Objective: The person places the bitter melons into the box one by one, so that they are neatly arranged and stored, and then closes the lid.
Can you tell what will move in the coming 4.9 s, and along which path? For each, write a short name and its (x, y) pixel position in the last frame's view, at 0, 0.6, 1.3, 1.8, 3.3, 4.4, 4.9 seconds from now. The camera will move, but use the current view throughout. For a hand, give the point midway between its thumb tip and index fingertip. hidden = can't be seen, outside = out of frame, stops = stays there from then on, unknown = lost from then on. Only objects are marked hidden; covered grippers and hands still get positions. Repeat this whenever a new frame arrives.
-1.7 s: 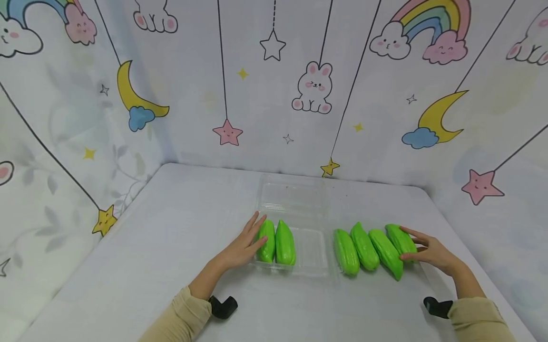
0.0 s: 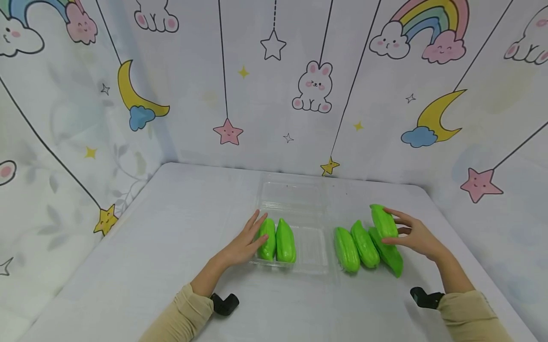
green bitter melon: (384, 224) (369, 221) (349, 223) (339, 226) (308, 238) (304, 243) (304, 243)
right hand: (387, 225) (371, 222) (351, 224) (340, 228) (307, 240) (301, 245) (301, 244)

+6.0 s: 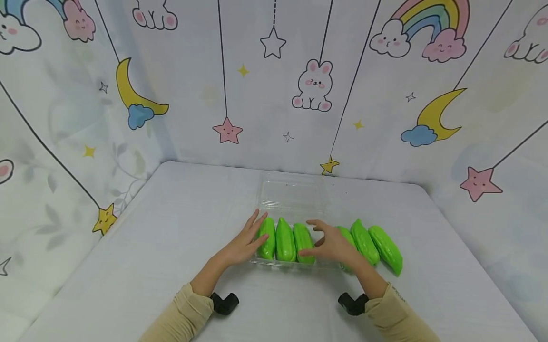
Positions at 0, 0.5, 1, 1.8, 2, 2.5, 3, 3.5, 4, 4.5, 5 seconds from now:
right hand: (305, 237) (314, 228) (328, 226) (356, 227) (363, 227) (373, 229) (381, 232) (386, 237) (386, 243) stops

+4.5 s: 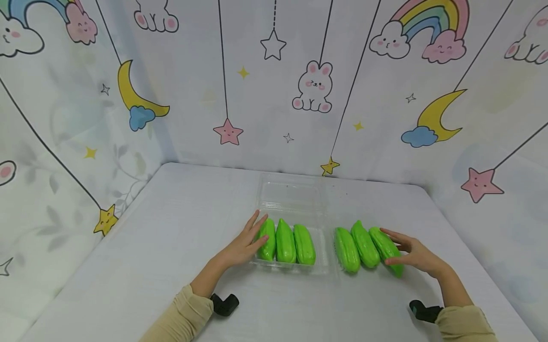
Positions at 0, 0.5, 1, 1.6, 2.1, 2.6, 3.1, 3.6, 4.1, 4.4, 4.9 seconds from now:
green bitter melon: (386, 250) (386, 250) (386, 250) (387, 242) (378, 238) (365, 238) (352, 237) (340, 237) (331, 238) (327, 237) (324, 238)
right hand: (386, 246) (387, 247) (389, 246) (391, 240) (382, 234) (368, 234) (354, 232) (341, 233) (332, 234) (327, 236) (320, 236)

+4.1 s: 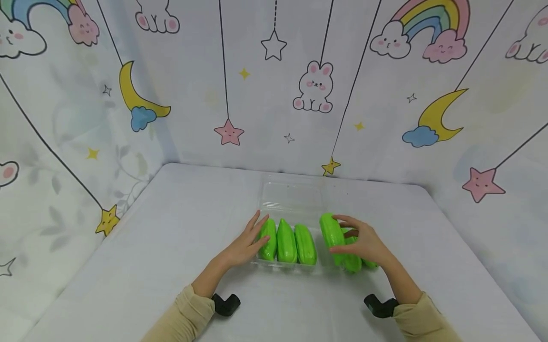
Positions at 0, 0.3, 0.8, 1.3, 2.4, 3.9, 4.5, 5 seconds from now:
green bitter melon: (332, 237) (328, 237) (325, 238) (322, 240) stops
right hand: (332, 234) (328, 236) (321, 236) (318, 240) (321, 238) (356, 229) (361, 234) (363, 239)

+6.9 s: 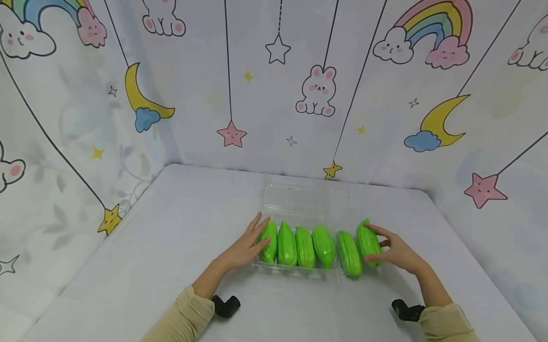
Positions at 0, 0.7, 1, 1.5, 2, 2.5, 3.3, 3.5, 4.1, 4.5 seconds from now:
green bitter melon: (369, 243) (355, 239) (349, 237) (341, 236) (333, 232) (322, 230) (310, 229) (304, 231) (287, 234) (282, 235)
right hand: (368, 243) (353, 237) (347, 236) (337, 235) (330, 230) (318, 229) (305, 229) (299, 231) (282, 233) (277, 234)

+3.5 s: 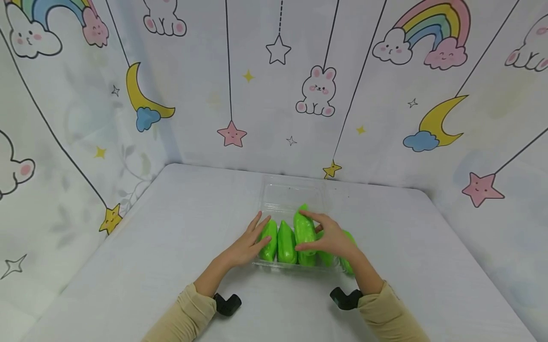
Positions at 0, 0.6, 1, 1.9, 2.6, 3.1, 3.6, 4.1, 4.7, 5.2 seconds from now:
green bitter melon: (304, 230) (287, 233) (283, 234) stops
right hand: (299, 230) (282, 231) (277, 232) (287, 228) (306, 224) (323, 224) (336, 227) (347, 228) (349, 234) (348, 240)

